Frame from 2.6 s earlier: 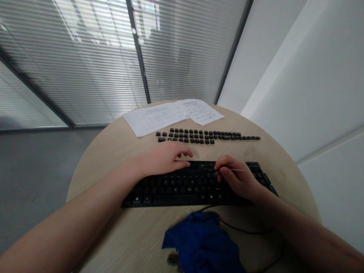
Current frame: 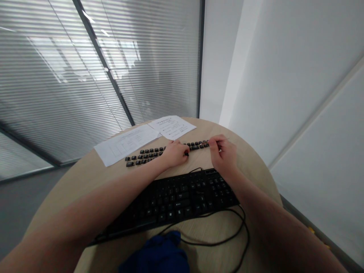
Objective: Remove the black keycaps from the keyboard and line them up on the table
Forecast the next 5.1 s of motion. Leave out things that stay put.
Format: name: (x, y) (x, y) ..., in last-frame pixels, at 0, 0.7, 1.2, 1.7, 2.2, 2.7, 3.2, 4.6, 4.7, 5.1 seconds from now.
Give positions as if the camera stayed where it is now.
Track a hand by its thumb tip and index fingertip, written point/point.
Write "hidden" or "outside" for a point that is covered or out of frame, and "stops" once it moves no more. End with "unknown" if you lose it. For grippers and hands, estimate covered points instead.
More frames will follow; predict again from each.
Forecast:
wire keycap puller: (216, 144) (213, 145) (213, 145) (213, 145) (199, 152) (185, 166) (181, 180) (179, 185) (183, 180) (180, 182)
black keycap: hidden hidden hidden hidden hidden hidden (169, 195) (169, 195) (168, 188) (162, 184)
left hand: (185, 157)/(187, 155) (183, 155)/(186, 151) (184, 155)/(187, 152) (176, 144)/(177, 145) (147, 181)/(149, 186) (148, 190)/(148, 188) (149, 189)/(147, 188) (150, 189)/(146, 188) (150, 189)/(146, 188) (151, 189)/(150, 187)
right hand: (209, 140)/(207, 145) (207, 141)/(205, 146) (206, 141)/(205, 146) (206, 142)/(205, 146) (201, 152)/(196, 152) (186, 162)/(186, 165) (177, 178)/(180, 184) (175, 182)/(180, 188) (183, 172)/(185, 179) (177, 183)/(179, 184)

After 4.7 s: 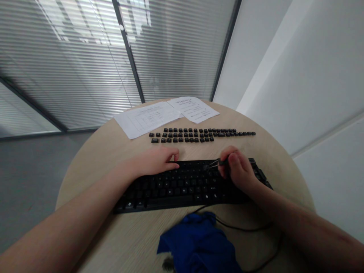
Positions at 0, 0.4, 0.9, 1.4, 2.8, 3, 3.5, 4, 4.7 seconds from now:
wire keycap puller: (223, 162) (224, 164) (218, 167) (221, 168) (262, 125) (263, 125) (262, 125) (257, 123) (222, 160)
black keycap: (206, 168) (203, 163) (196, 164) (193, 165) (217, 140) (218, 140) (217, 135) (216, 138) (216, 138)
left hand: (177, 166)/(173, 164) (180, 166)/(178, 164) (193, 166)/(195, 165) (189, 169)/(193, 166) (216, 143)/(216, 141) (218, 142)/(217, 140) (218, 138)/(218, 135) (183, 156)/(184, 154) (175, 165)/(178, 165)
right hand: (229, 154)/(222, 162) (224, 163)/(219, 165) (218, 172)/(214, 168) (219, 170)/(217, 170) (267, 123)/(259, 126) (268, 122)/(261, 126) (267, 122)/(259, 125) (260, 121)/(253, 123) (217, 158)/(217, 164)

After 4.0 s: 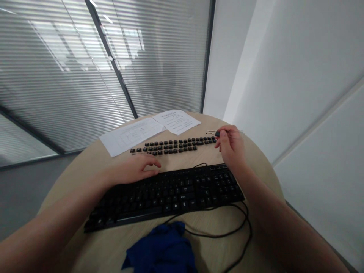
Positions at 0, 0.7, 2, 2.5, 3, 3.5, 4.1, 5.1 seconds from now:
wire keycap puller: (219, 133) (189, 172) (188, 175) (196, 164) (179, 179) (176, 180) (177, 176) (182, 179)
black keycap: hidden hidden (182, 182) (182, 172) (161, 179) (161, 180) (158, 175) (163, 178)
left hand: (158, 171)/(161, 168) (151, 180)/(157, 180) (153, 178)/(159, 177) (153, 177)/(159, 176) (157, 184)/(164, 180) (159, 181)/(164, 181) (156, 176)/(160, 175) (160, 181)/(158, 183)
right hand: (219, 132)/(217, 133) (183, 170)/(187, 176) (182, 179)/(188, 184) (198, 160)/(196, 169) (176, 186)/(177, 184) (175, 189)/(175, 186) (182, 179)/(177, 181) (170, 181)/(169, 176)

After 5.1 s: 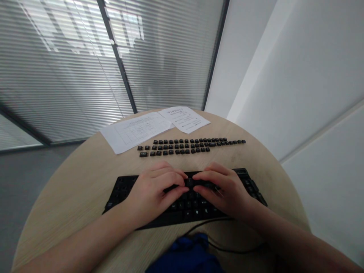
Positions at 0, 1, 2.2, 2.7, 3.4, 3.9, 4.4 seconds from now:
wire keycap puller: (209, 184) (231, 151) (242, 145) (221, 168) (220, 171) (218, 178) (218, 177)
black keycap: (189, 183) (218, 153) (212, 149) stops
left hand: (186, 186)/(184, 189) (164, 180)/(171, 174) (165, 181)/(171, 177) (165, 180)/(171, 175) stops
right hand: (196, 186)/(193, 180) (219, 155)/(219, 154) (243, 126)/(227, 141) (219, 168)/(215, 166) (215, 169)/(217, 175) (212, 182)/(215, 185) (213, 179)/(214, 183)

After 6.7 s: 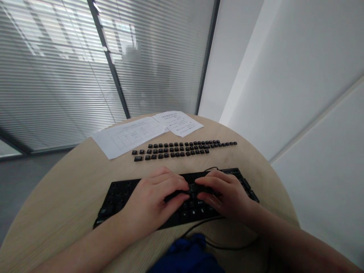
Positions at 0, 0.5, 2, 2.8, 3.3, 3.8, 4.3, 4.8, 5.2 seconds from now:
wire keycap puller: (214, 191) (223, 172) (231, 146) (227, 162) (224, 170) (223, 175) (224, 176) (224, 181) (217, 198)
wider black keycap: (193, 188) (205, 169) (213, 150) stops
black keycap: hidden hidden hidden hidden (216, 184) (216, 184) (216, 184) (208, 181) (193, 194)
left hand: (187, 192)/(190, 192) (181, 187)/(182, 173) (161, 167)/(159, 170) (161, 180)/(164, 177) (160, 180)/(165, 178) (161, 180)/(165, 180) (161, 180)/(165, 179) (166, 179)/(168, 171) (189, 198)/(194, 195)
right hand: (200, 195)/(195, 184) (208, 172)/(207, 167) (222, 145)/(221, 146) (227, 162)/(223, 161) (222, 169)/(220, 175) (217, 179)/(218, 183) (221, 176)/(221, 180) (223, 183)/(220, 183) (216, 207)/(210, 200)

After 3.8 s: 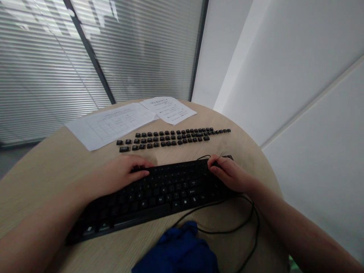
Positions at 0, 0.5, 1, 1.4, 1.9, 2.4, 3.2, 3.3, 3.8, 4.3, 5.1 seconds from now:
wire keycap puller: (214, 164) (216, 165) (216, 170) (208, 189) (207, 189) (211, 194) (210, 198) (213, 191) hidden hidden (245, 129)
black keycap: (208, 173) (208, 173) (199, 171) (182, 186) (178, 187) (189, 193) (190, 199) (192, 190) (214, 139) (211, 137) (209, 137)
left hand: (149, 171)/(154, 171) (149, 171)/(155, 171) (155, 171)/(156, 162) (178, 191)/(184, 187) (172, 188)/(180, 188) (181, 197)/(187, 202) (185, 203)/(189, 208) (182, 200)/(186, 198) (143, 151)/(141, 157) (147, 156)/(145, 162) (148, 159)/(146, 164)
right hand: (208, 168)/(210, 171) (213, 165)/(213, 169) (214, 173)/(211, 172) (207, 198)/(201, 191) (204, 193)/(200, 193) (198, 193)/(196, 187) (192, 202)/(190, 193) (202, 187)/(199, 180) (216, 140)/(214, 139) (212, 140)/(211, 139) (250, 114)/(235, 117)

